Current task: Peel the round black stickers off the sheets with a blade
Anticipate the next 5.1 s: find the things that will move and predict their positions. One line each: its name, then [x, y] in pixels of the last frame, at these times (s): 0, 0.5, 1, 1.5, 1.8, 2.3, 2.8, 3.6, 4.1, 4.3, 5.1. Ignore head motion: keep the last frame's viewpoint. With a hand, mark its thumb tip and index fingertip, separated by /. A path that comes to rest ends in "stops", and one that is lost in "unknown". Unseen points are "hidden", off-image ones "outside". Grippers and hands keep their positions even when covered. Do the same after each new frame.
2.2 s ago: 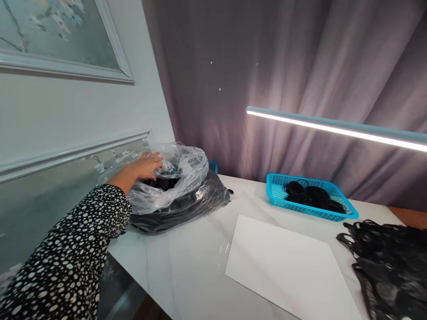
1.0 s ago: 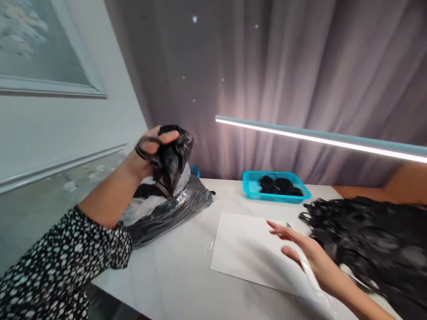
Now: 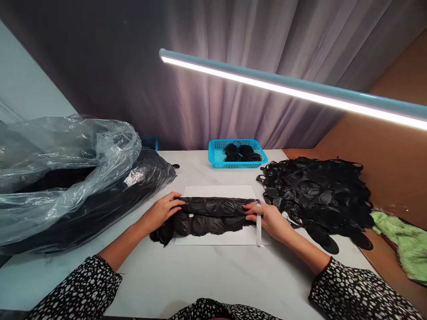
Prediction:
black sticker sheet: [207, 216] [213, 160] [210, 210] [204, 208] stops
slim white blade: [259, 225] [278, 162] [295, 239] [267, 195] [263, 196] [263, 195] [256, 221] [257, 182] [260, 186] [296, 166] [272, 221]
round black sticker: hidden hidden [242, 189] [243, 187] [243, 187] [243, 187] [243, 187] [243, 187] [248, 179] hidden hidden
left hand: [181, 207]/[186, 205] [159, 150]/[166, 146] [166, 233]/[177, 237] [239, 229]/[246, 212] [238, 230]/[247, 214] [239, 230]/[248, 214] [239, 229]/[248, 214] [245, 226]/[249, 208] [244, 226]/[249, 209] [244, 226]/[247, 209] [242, 256]/[255, 237]
right hand: [248, 215]/[245, 216] [259, 146]/[259, 151] [272, 226]/[272, 224] [248, 199]/[250, 200] [249, 204]/[253, 206] [250, 205]/[253, 206] [252, 205]/[251, 209] [245, 189]/[248, 192] [255, 179]/[253, 181] [280, 167]/[279, 170] [257, 226]/[266, 230]

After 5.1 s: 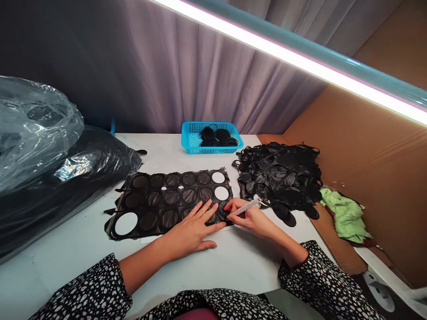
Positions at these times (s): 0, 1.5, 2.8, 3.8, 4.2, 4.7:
slim white blade: [244, 208] [227, 211] [232, 183] [219, 209] [222, 173] [216, 174]
left hand: [215, 246]/[227, 225] [198, 254]/[211, 230] [202, 241]/[208, 215] [200, 229]/[206, 208] [202, 209]/[204, 192] [202, 207]/[203, 190]
right hand: [229, 215]/[238, 218] [210, 222]/[216, 226] [221, 184]/[220, 186] [212, 198]/[208, 201] [212, 174]/[211, 177] [205, 182]/[209, 185]

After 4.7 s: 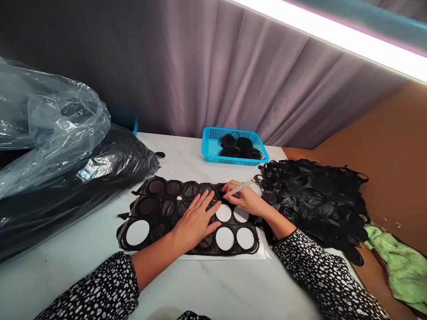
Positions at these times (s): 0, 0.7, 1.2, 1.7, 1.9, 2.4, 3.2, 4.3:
slim white blade: [238, 188] [233, 213] [332, 184] [228, 188] [219, 186] [218, 194] [222, 210] [251, 190]
left hand: [219, 222]/[221, 203] [219, 222]/[222, 203] [217, 221]/[219, 201] [201, 223]/[203, 203] [201, 225]/[203, 203] [201, 226]/[203, 204] [195, 249]/[204, 226] [193, 253]/[200, 232]
right hand: [225, 195]/[229, 199] [223, 203]/[221, 205] [305, 181]/[310, 189] [213, 195]/[214, 197] [206, 196]/[207, 197] [205, 201]/[204, 203] [207, 220]/[211, 223] [233, 187]/[235, 191]

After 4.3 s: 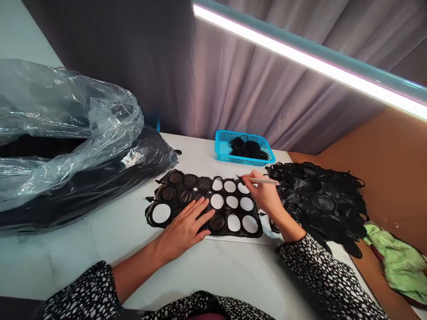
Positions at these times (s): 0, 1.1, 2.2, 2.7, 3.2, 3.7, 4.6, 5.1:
slim white blade: [260, 180] [232, 252] [213, 218] [223, 176] [194, 211] [192, 233] [214, 194] [213, 217]
round black sticker: hidden [200, 221] [198, 222] [213, 170] hidden hidden hidden hidden
left hand: [208, 231]/[215, 214] [206, 257]/[217, 235] [192, 261]/[199, 236] [190, 262]/[198, 238] [175, 254]/[176, 234] [174, 254]/[175, 237] [189, 233]/[198, 213] [189, 231]/[199, 213]
right hand: [244, 178]/[246, 182] [221, 231]/[219, 234] [199, 230]/[201, 231] [214, 176]/[212, 180] [181, 225]/[184, 226] [180, 231]/[180, 236] [201, 204]/[205, 207] [201, 210]/[201, 215]

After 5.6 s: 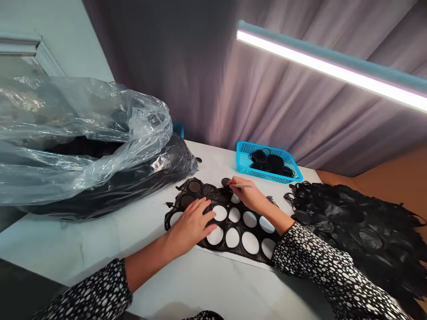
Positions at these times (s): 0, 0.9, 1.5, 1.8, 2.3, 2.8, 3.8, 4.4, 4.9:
slim white blade: [241, 186] [236, 191] [237, 171] [223, 185] [221, 187] [250, 165] [371, 205] [216, 200] [209, 229]
round black sticker: [223, 195] [222, 193] [228, 167] hidden hidden hidden hidden hidden hidden
round black sticker: [209, 190] [209, 190] [209, 190] [209, 190] [207, 191] [239, 162] hidden hidden hidden
left hand: [214, 225]/[216, 216] [213, 216]/[221, 205] [210, 211]/[216, 207] [205, 213]/[209, 207] [203, 214]/[210, 208] [203, 211]/[208, 211] [185, 234]/[190, 217] [192, 237]/[200, 220] [192, 237]/[200, 220]
right hand: [233, 185]/[231, 187] [224, 199]/[225, 201] [230, 171]/[229, 174] [210, 194]/[212, 196] [209, 195]/[210, 197] [240, 163]/[239, 167] [325, 200]/[337, 210] [204, 212]/[205, 213] [208, 211]/[207, 216]

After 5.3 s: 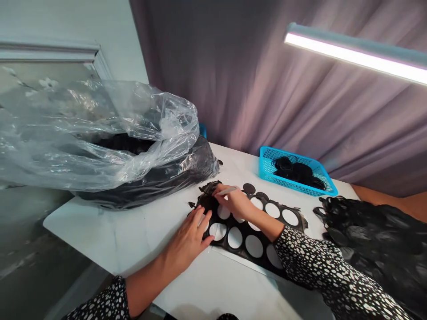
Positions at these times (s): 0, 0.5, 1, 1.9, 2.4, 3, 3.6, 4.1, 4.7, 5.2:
slim white blade: [225, 191] [220, 198] [220, 200] [221, 185] [224, 182] [227, 182] [328, 207] outside outside [322, 217]
round black sticker: [214, 187] [214, 187] [214, 187] [214, 187] [214, 187] [214, 187] [219, 175] hidden hidden hidden
left hand: [214, 234]/[213, 214] [209, 233]/[208, 217] [209, 233]/[209, 219] [213, 210]/[214, 197] [212, 212]/[213, 198] [211, 211]/[214, 198] [209, 211]/[212, 199] [207, 204]/[210, 192] [272, 237]/[281, 223] [284, 246]/[295, 231]
right hand: [220, 194]/[220, 197] [209, 208]/[212, 209] [209, 208]/[212, 210] [214, 191]/[214, 192] [214, 191]/[216, 191] [214, 190]/[219, 191] [224, 179]/[221, 182] outside outside [299, 215]/[302, 220]

